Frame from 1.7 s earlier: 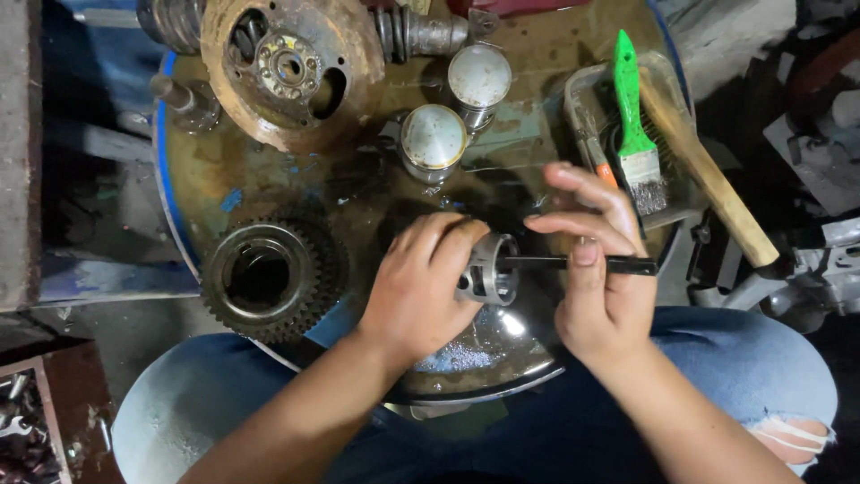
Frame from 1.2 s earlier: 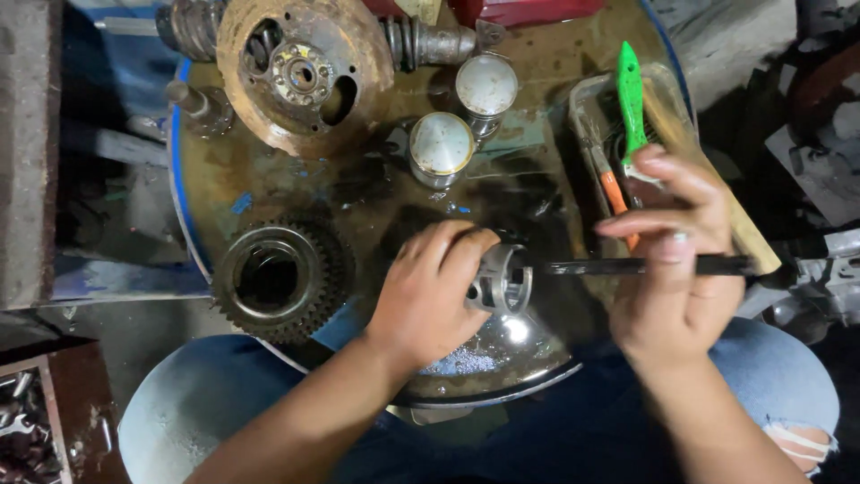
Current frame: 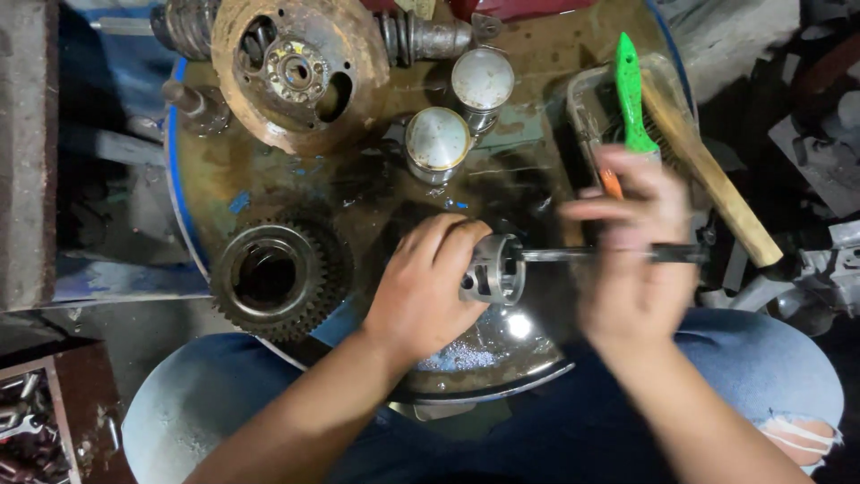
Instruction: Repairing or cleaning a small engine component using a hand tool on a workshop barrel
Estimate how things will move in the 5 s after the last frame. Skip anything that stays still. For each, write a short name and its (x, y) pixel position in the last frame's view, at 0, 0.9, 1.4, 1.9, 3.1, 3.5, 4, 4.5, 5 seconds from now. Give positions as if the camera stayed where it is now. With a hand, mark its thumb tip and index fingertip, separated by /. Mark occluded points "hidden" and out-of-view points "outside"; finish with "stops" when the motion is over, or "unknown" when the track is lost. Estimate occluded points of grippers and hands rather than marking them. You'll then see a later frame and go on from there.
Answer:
long black scraper tool: (607, 254) (584, 254) (639, 254) (573, 249) (577, 255) (576, 253) (640, 262) (612, 259) (584, 266)
left hand: (480, 284)/(487, 232) (482, 285)/(483, 229) (489, 291)/(498, 235) (486, 292)/(492, 231) (491, 293)/(507, 235) (486, 292)/(509, 234) (491, 295)/(513, 235) (492, 290)/(501, 232) (489, 295)/(499, 235)
right hand: (630, 238)/(577, 204) (599, 239)/(546, 204) (682, 227)/(643, 176) (576, 228)/(520, 208) (576, 235)/(521, 209) (574, 243)/(567, 171) (663, 250)/(592, 193) (618, 243)/(606, 174) (581, 254)/(521, 217)

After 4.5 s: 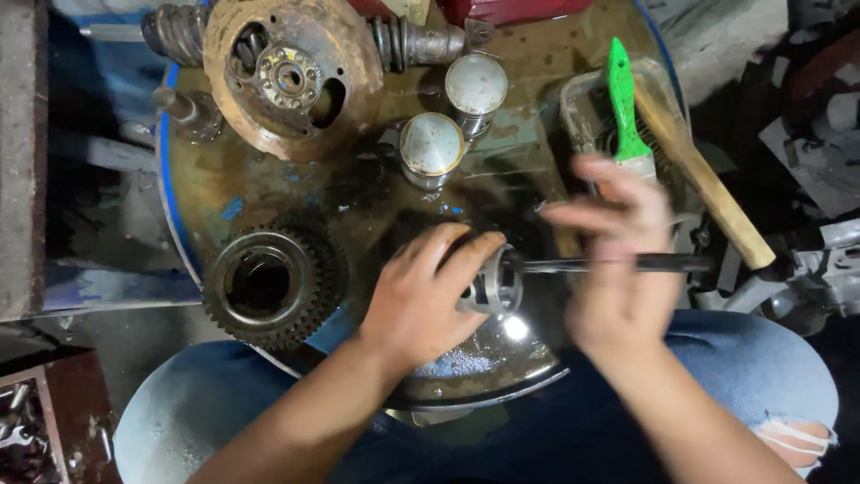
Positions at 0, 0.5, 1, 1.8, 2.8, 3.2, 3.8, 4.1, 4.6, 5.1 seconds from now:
long black scraper tool: (607, 263) (579, 270) (647, 266) (639, 259) (599, 257) (583, 253) (572, 245) (538, 253) (514, 259) (557, 255)
right hand: (612, 248)/(600, 178) (576, 259)/(516, 221) (676, 249)/(606, 198) (671, 236)/(619, 193) (593, 246)/(529, 208) (556, 239)/(527, 201) (575, 220)/(588, 197) (554, 227)/(579, 236) (528, 231)/(558, 248) (600, 205)/(623, 248)

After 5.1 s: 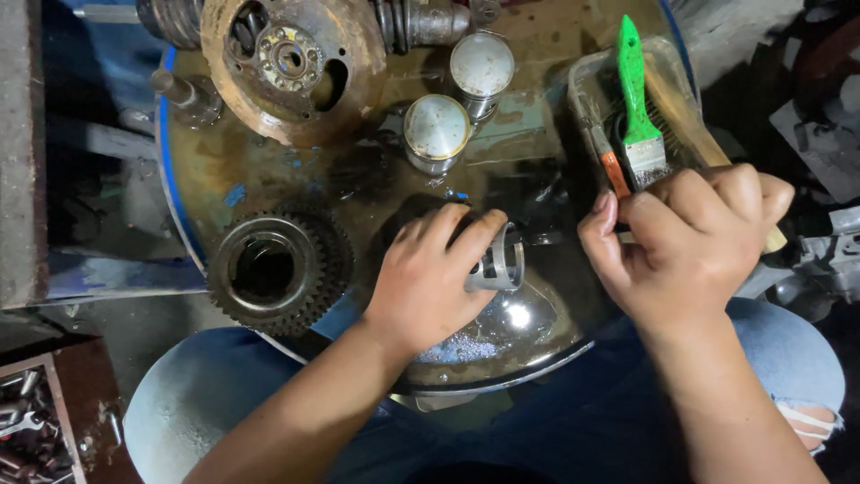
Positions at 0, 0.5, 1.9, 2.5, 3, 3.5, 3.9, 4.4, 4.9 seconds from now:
silver metal piston: (493, 261) (498, 267) (491, 281) (493, 286) (494, 272) (476, 248) (471, 240) stops
long black scraper tool: (564, 238) (549, 246) (548, 279) (572, 283) (545, 259) (538, 239) (509, 255) (511, 254) (520, 248)
left hand: (484, 286)/(499, 215) (495, 290)/(505, 221) (518, 320)/(515, 249) (510, 323)/(519, 258) (492, 281)/(508, 231) (472, 252)/(494, 204) (468, 249)/(488, 196) (477, 239)/(489, 194) (466, 234)/(502, 201)
right hand: (609, 186)/(632, 231) (586, 204)/(624, 239) (577, 266)/(618, 275) (618, 259)/(662, 284) (572, 235)/(604, 252) (554, 212)/(617, 250) (514, 254)/(538, 244) (529, 255)/(552, 253) (532, 245)/(562, 246)

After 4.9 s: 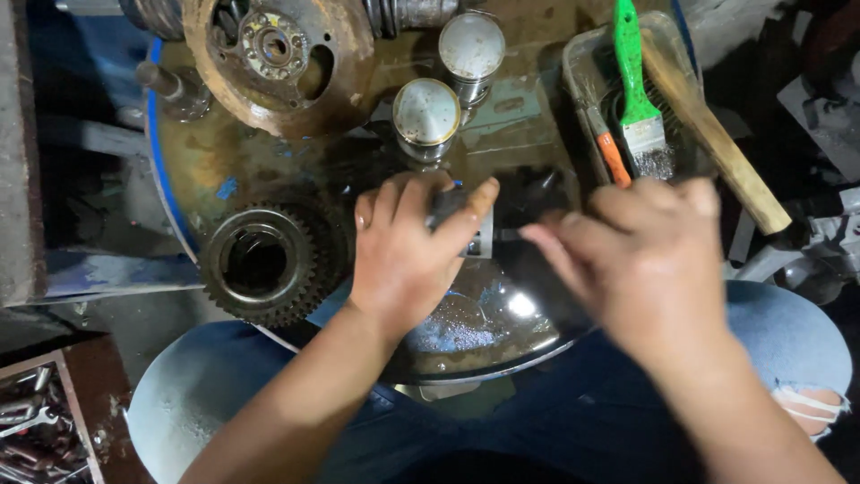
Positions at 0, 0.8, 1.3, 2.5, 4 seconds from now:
left hand: (460, 222)/(494, 186) (461, 235)/(488, 187) (455, 236)/(483, 177) (464, 229)/(486, 177) (461, 250)/(495, 187)
right hand: (525, 230)/(555, 230) (502, 235)/(520, 228) (527, 221)/(555, 217) (547, 220)/(542, 220) (539, 216)/(588, 254)

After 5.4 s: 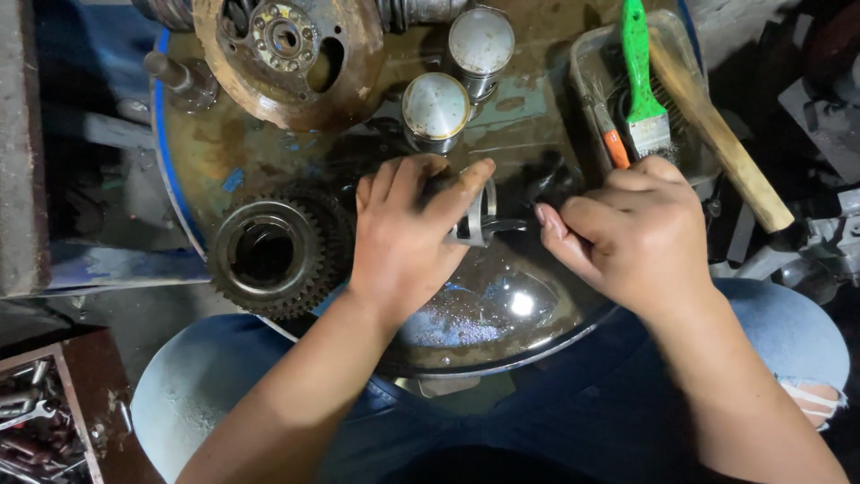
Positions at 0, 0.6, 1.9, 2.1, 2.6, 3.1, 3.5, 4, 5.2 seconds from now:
silver metal piston: (472, 215) (476, 226) (469, 221) (485, 240) (485, 242) (471, 225) (467, 219) (470, 219) (473, 223)
long black scraper tool: (521, 225) (506, 236) (526, 228) (514, 244) (527, 235) (526, 228) (525, 225) (508, 221) (513, 230)
left hand: (469, 216)/(487, 166) (467, 243)/(502, 181) (474, 243)/(492, 175) (497, 245)/(508, 196) (486, 251)/(512, 195) (466, 239)/(493, 177) (469, 224)/(485, 173) (475, 222)/(488, 172) (488, 238)/(487, 176)
right hand: (541, 203)/(584, 240) (512, 217)/(566, 249) (527, 231)/(591, 236) (512, 241)/(567, 250) (520, 237)/(548, 224) (535, 240)/(537, 210) (530, 243)/(551, 220) (509, 228)/(525, 207) (518, 233)/(531, 224)

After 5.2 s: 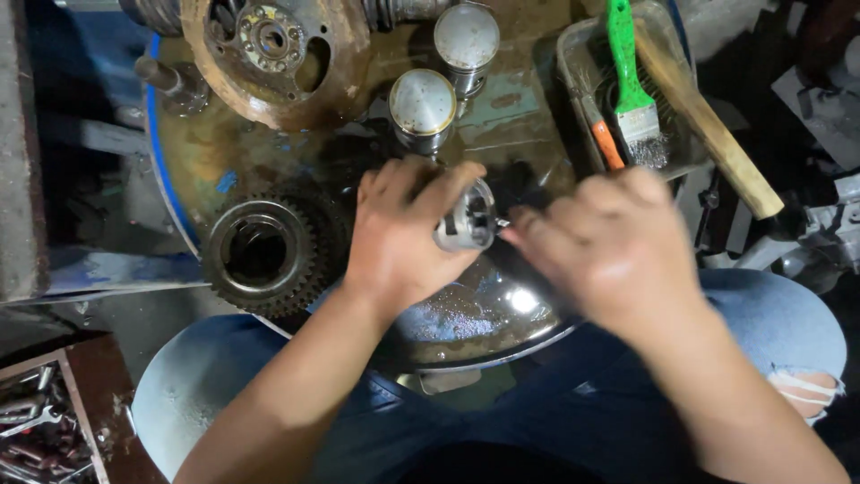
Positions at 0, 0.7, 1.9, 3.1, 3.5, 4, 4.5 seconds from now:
silver metal piston: (465, 218) (467, 224) (470, 224) (471, 229) stops
long black scraper tool: (504, 223) (513, 212) (502, 227) (503, 244) (499, 255) (513, 246) (508, 235)
left hand: (480, 232)/(477, 170) (480, 238)/(482, 177) (481, 235)/(484, 179) (490, 242)/(469, 197) (488, 243)/(466, 199) (499, 249)/(473, 212) (491, 243)/(471, 203)
right hand: (508, 226)/(521, 217) (524, 217)/(545, 214) (508, 229)/(524, 227) (508, 249)/(524, 240) (510, 263)/(523, 259) (520, 247)/(538, 240) (515, 240)/(528, 231)

